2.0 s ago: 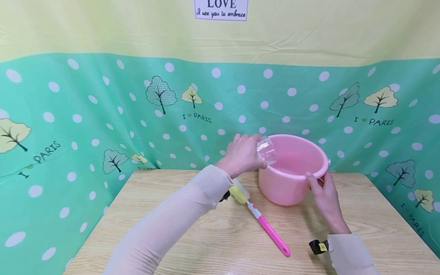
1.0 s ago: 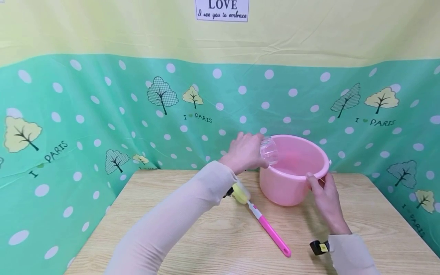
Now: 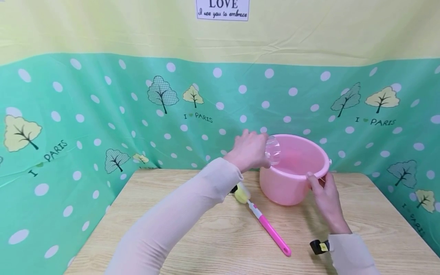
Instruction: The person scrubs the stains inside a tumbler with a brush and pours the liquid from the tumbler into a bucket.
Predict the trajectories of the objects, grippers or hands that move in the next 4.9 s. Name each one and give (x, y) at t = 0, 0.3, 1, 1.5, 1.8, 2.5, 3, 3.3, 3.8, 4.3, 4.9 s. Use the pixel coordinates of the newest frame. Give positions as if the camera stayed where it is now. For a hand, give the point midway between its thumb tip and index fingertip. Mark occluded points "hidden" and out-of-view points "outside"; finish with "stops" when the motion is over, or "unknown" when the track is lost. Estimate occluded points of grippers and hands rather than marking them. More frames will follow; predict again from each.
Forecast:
clear glass tumbler: (272, 151) (273, 152) (276, 153) (276, 154) (272, 153) (264, 153) (259, 155) (257, 155) (252, 158) (245, 163) (237, 170)
left hand: (266, 154) (268, 154) (269, 153) (268, 153) (266, 153) (261, 154) (256, 156) (254, 158) (249, 160) (242, 166) (235, 172)

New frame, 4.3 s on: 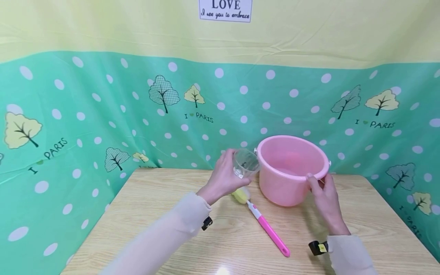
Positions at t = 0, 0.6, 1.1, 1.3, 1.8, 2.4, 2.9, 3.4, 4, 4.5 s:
clear glass tumbler: (245, 163) (237, 170) (231, 175) (228, 177) (221, 181) (216, 185) (215, 187) (215, 189) (216, 192) (216, 196)
left hand: (243, 167) (236, 172) (229, 178) (226, 179) (218, 184) (213, 187) (211, 189) (211, 191) stops

